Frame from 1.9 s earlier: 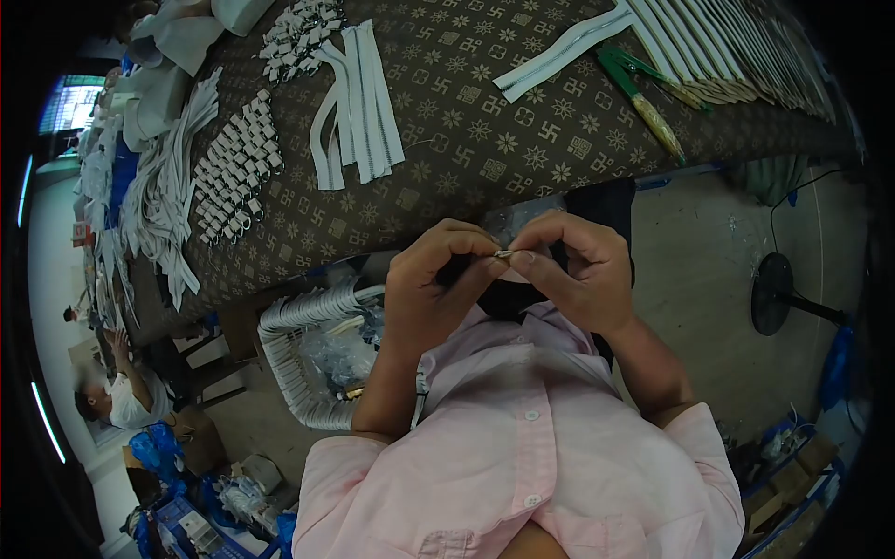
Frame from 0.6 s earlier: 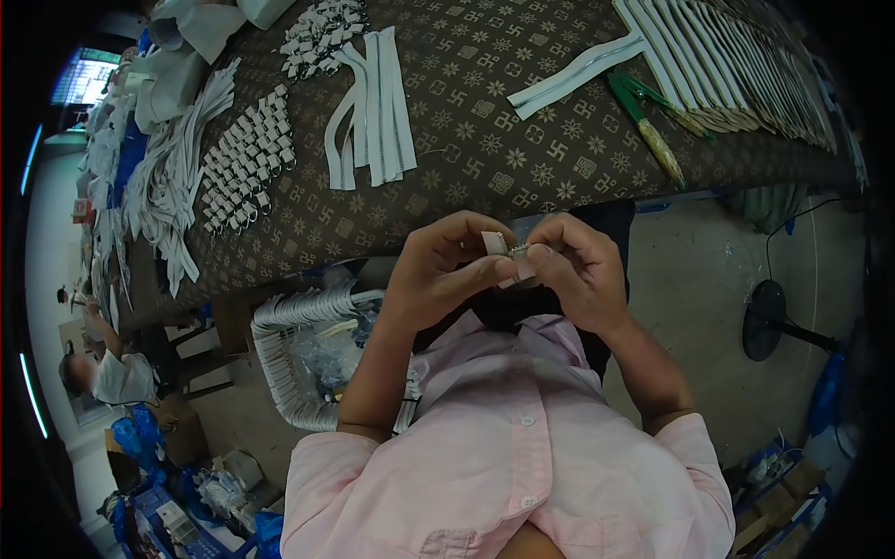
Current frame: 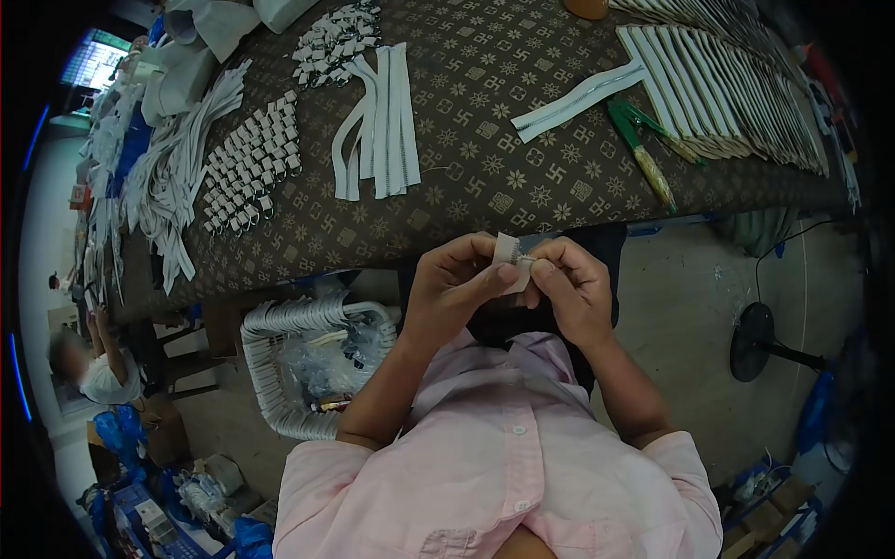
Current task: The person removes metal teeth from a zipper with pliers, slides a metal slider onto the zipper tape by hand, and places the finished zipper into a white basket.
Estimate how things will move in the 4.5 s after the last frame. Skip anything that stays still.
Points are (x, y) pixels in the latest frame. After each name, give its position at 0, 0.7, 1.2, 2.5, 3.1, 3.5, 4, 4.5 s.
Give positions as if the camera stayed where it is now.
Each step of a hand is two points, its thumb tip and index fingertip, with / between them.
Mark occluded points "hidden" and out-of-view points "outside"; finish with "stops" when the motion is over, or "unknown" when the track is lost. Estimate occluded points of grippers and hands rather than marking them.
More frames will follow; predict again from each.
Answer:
white zipper with metal teeth: (513, 264) (519, 274) (528, 297) (535, 307) (536, 295) (541, 294) (542, 286) (549, 285)
left hand: (510, 268)/(514, 264) (517, 285)/(514, 274) (514, 303)/(518, 291) (532, 302)/(533, 282) (534, 280)/(531, 273) (539, 274)/(543, 258) (536, 277)/(537, 269) (546, 289)/(546, 297)
right hand: (535, 267)/(524, 272) (541, 268)/(540, 262) (545, 298)/(546, 293) (546, 297)/(552, 291) (546, 282)/(553, 277) (557, 275)/(562, 272) (550, 267)/(554, 264) (571, 244)/(564, 246)

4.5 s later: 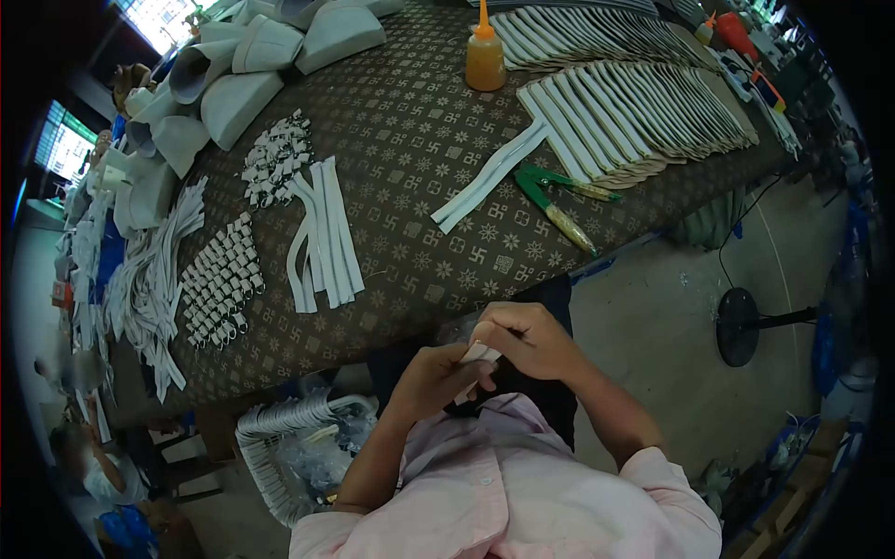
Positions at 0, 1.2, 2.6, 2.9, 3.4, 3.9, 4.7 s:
white zipper with metal teeth: (481, 356) (419, 330) (411, 342) (430, 344) (425, 346) (435, 359) (403, 351)
green-handled pliers: (537, 186) (550, 284) (495, 367) (504, 378) (511, 357) (478, 321) (508, 361)
left hand: (481, 360)/(485, 366) (426, 323)/(439, 324) (422, 343)/(428, 353) (439, 345)/(446, 350) (430, 340)/(441, 332) (386, 335)/(432, 313) (405, 348)/(421, 342)
right hand: (487, 320)/(486, 322) (572, 318)/(573, 271) (533, 403)/(511, 362) (530, 419)/(511, 381) (544, 399)/(536, 355) (458, 395)/(452, 358) (527, 407)/(512, 356)

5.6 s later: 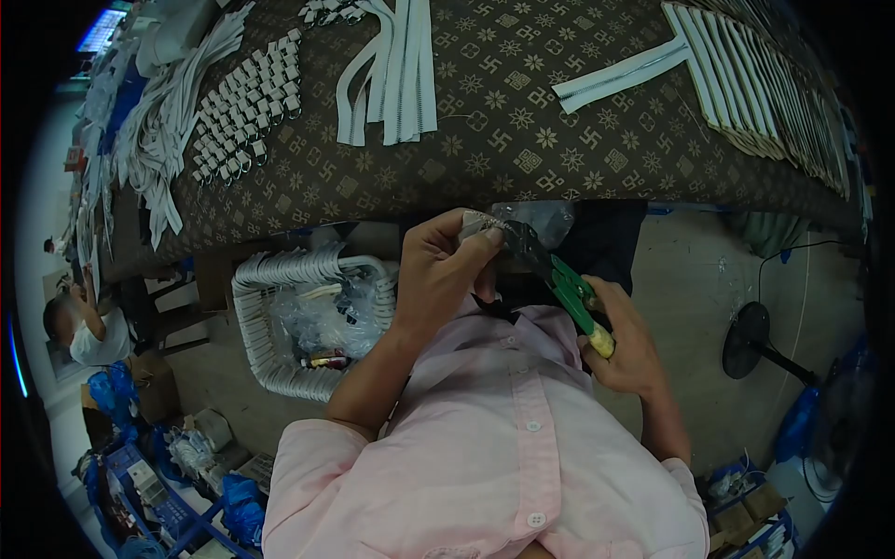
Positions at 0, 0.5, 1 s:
left hand: (492, 229)/(498, 246) (498, 233)/(505, 253) (504, 226)/(516, 238)

